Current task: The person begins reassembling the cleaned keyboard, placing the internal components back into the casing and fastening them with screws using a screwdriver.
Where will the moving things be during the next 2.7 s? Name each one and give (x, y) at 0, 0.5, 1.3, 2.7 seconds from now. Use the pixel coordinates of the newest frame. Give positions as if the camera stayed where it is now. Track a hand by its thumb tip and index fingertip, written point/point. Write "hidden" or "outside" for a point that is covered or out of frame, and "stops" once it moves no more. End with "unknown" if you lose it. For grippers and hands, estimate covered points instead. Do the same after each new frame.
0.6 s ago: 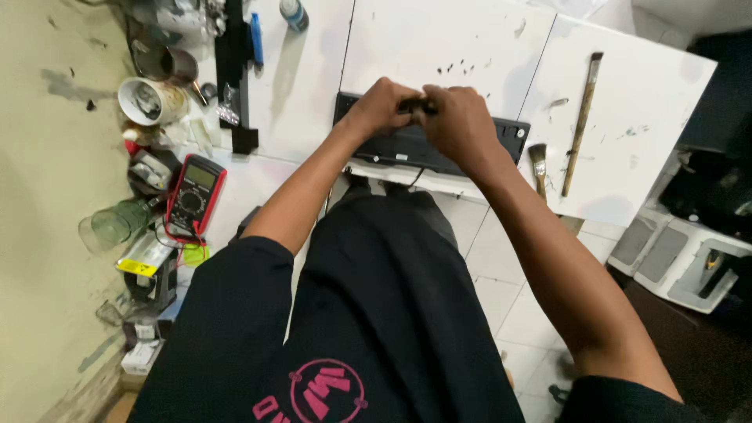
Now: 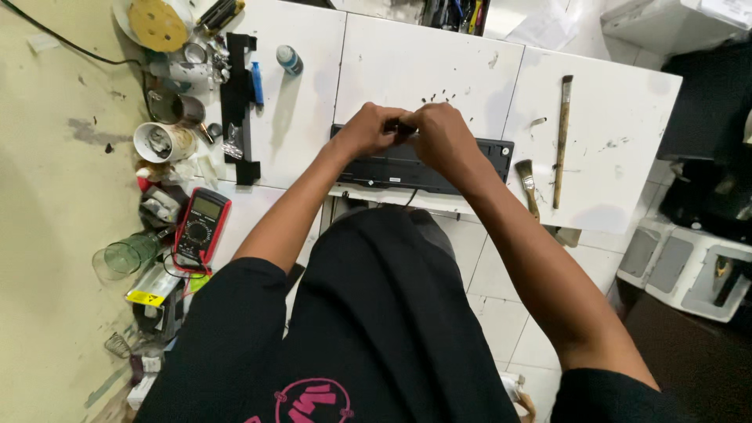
black and yellow screwdriver: (401, 126) (398, 127) (388, 135) hidden
left hand: (408, 137)/(413, 130) (402, 139)/(407, 134) (387, 140)/(393, 139) (382, 147)/(379, 123)
right hand: (410, 139)/(402, 126) (408, 140)/(400, 132) (386, 142)/(397, 138) (412, 138)/(412, 135)

